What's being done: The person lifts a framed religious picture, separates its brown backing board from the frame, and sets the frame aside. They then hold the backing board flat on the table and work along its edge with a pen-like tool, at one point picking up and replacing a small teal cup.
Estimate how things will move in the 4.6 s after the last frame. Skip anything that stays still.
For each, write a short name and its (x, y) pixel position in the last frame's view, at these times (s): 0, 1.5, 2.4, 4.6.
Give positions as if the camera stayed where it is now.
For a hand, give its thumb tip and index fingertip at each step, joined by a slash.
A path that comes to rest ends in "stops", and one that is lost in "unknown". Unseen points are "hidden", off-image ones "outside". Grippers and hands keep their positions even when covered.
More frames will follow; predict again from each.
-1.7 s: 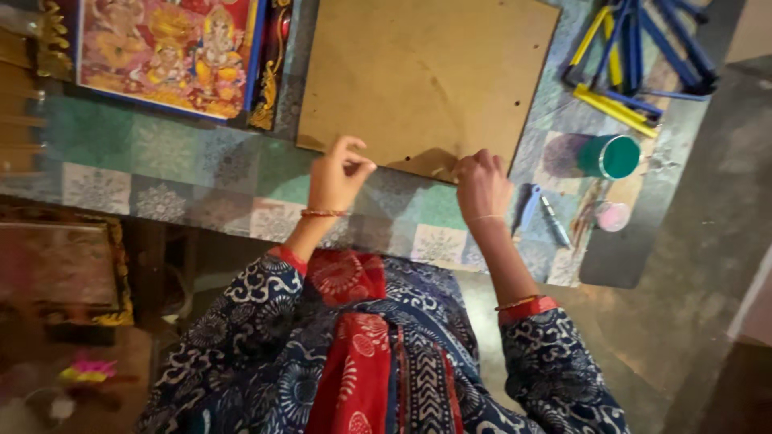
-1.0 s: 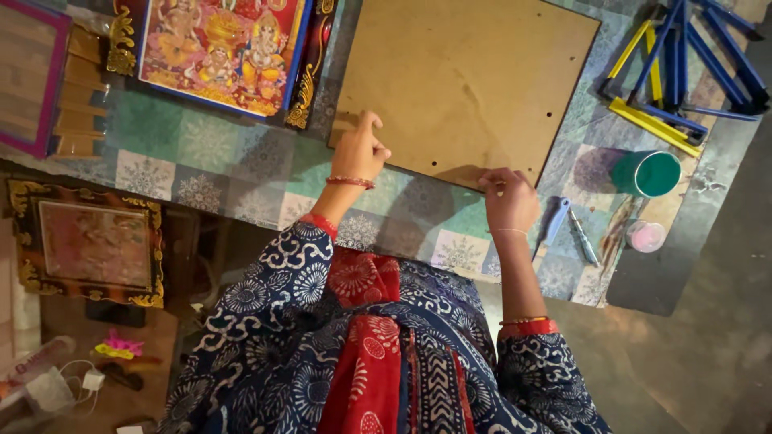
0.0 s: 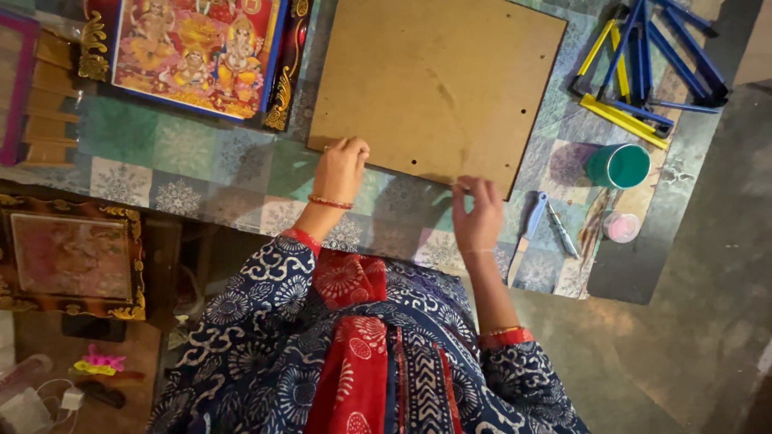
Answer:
picture frame with brown backing board: (437, 87) (437, 87) (437, 87) (446, 74)
left hand: (367, 152)/(364, 152) (359, 144)/(357, 135) (358, 144)/(357, 139) (255, 2)/outside
right hand: (457, 188)/(462, 182) (362, 150)/(364, 148) (368, 147)/(369, 141) (647, 96)/(638, 99)

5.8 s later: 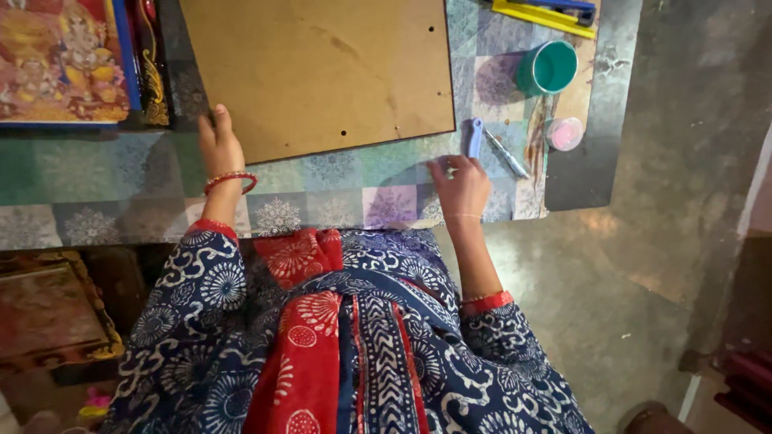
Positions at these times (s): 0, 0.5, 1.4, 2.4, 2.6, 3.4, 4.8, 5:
knife with light blue handle: (474, 142) (474, 142) (474, 156) (450, 133) (464, 149) (449, 151) (435, 105) (443, 103)
left hand: (218, 99)/(224, 111) (223, 103)/(227, 114) (239, 111)/(217, 110) (374, 158)/(390, 130) (371, 161)/(390, 128) (375, 161)/(388, 127) (443, 123)/(452, 96) (453, 114)/(454, 97)
right hand: (433, 163)/(446, 162) (440, 161)/(446, 163) (463, 183)/(483, 167) (427, 126)/(433, 122) (426, 132)/(433, 128) (415, 133)/(421, 128) (419, 125)/(424, 119) (416, 126)/(420, 110)

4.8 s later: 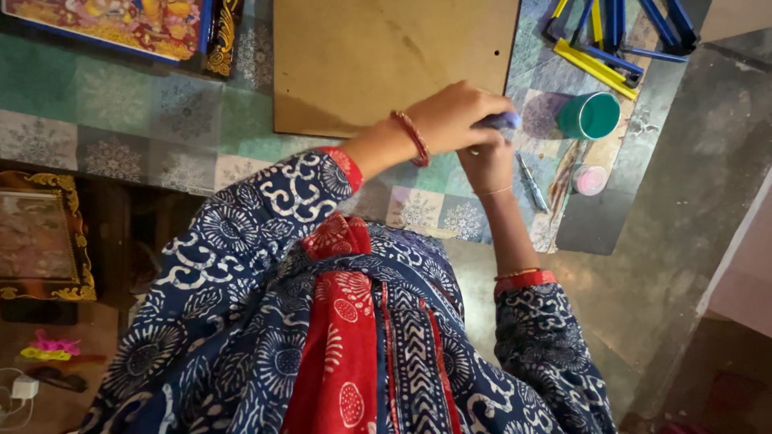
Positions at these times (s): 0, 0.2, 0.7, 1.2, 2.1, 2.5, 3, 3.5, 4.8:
knife with light blue handle: (495, 122) (503, 121) (500, 118) (520, 143) (490, 168) (488, 163) (490, 167) (487, 158) (509, 115)
left hand: (497, 140)/(511, 117) (507, 135)/(512, 119) (496, 131)/(512, 111) (465, 114)/(478, 91) (410, 174)/(429, 135) (414, 165)/(430, 135) (408, 148)/(430, 131) (456, 172)/(472, 138) (504, 119)/(523, 105)
right hand: (460, 138)/(466, 134) (457, 139)/(465, 125) (459, 138)/(466, 136) (474, 136)/(481, 129) (454, 144)/(461, 138) (453, 144)/(460, 136) (453, 146)/(460, 139) (451, 149)/(459, 133) (463, 135)/(472, 124)

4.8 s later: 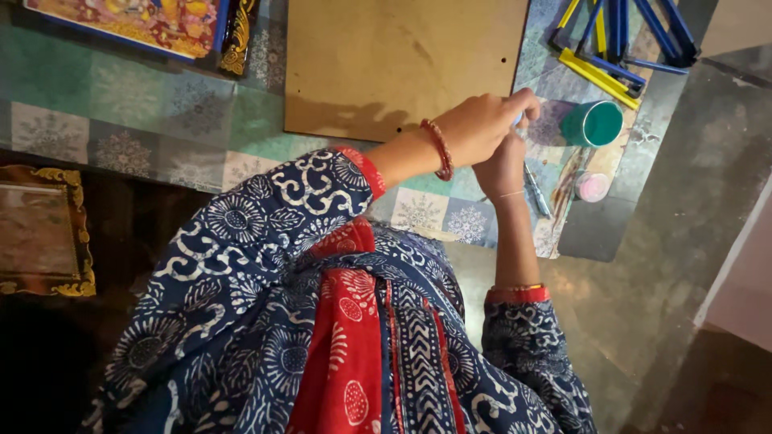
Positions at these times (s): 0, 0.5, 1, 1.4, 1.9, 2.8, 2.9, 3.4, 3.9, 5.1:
picture frame with brown backing board: (403, 55) (403, 55) (403, 55) (403, 55) (403, 55) (403, 55) (403, 55) (403, 55) (405, 38) (405, 35)
knife with light blue handle: (515, 121) (505, 106) (499, 129) (491, 129) (500, 124) (500, 127) (497, 131) (488, 137) (547, 173) (527, 173)
left hand: (511, 123)/(530, 110) (501, 116)/(512, 99) (507, 144)/(511, 124) (489, 141)/(508, 130) (495, 129)/(508, 117) (495, 139)/(512, 120) (496, 146)/(506, 122) (483, 143)/(501, 128) (467, 156)/(482, 110) (466, 165)/(488, 117)
right hand: (468, 139)/(478, 129) (463, 137)/(475, 129) (457, 134)/(469, 120) (468, 140)/(467, 134) (461, 148)/(466, 132) (465, 142)/(470, 137) (458, 146)/(464, 141) (460, 151)/(462, 147) (509, 137)/(523, 131) (502, 134)/(505, 132)

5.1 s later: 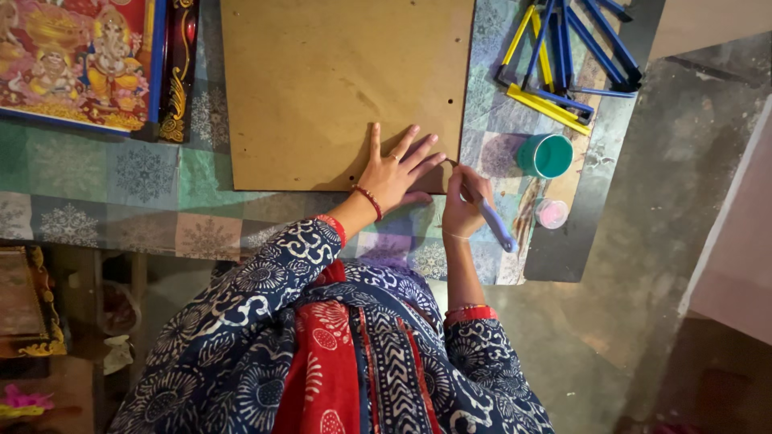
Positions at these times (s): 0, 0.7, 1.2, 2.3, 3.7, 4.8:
knife with light blue handle: (485, 209) (487, 194) (501, 171) (510, 156) (508, 153) (511, 128)
left hand: (427, 200)/(443, 153) (457, 182)/(463, 147) (498, 180)/(506, 171) (497, 158)/(515, 153) (500, 162)/(512, 151) (446, 124)/(443, 79)
right hand: (457, 171)/(461, 169) (455, 169)/(459, 162) (504, 179)/(516, 151) (514, 159)/(520, 155) (510, 159)/(519, 152) (545, 134)/(561, 145)

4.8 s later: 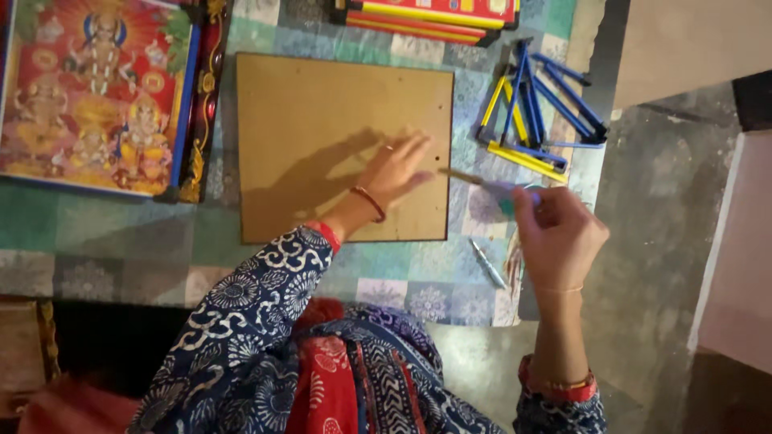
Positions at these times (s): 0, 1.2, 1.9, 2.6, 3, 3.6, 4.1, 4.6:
knife with light blue handle: (489, 184) (485, 111) (477, 102) (482, 89) (484, 83) (490, 76) (482, 72) (495, 68)
left hand: (434, 178)/(429, 139) (431, 153)/(432, 107) (469, 127)/(477, 91) (475, 112)/(472, 99) (476, 99)/(483, 90) (483, 90)/(494, 79) (476, 94)/(483, 80) (482, 97)/(493, 86)
right hand: (518, 189)/(532, 199) (507, 116)/(519, 122) (490, 96)/(501, 113) (488, 77)/(498, 70) (487, 78)/(500, 68) (482, 60)/(502, 53) (485, 66)/(494, 49) (490, 75)/(500, 52)

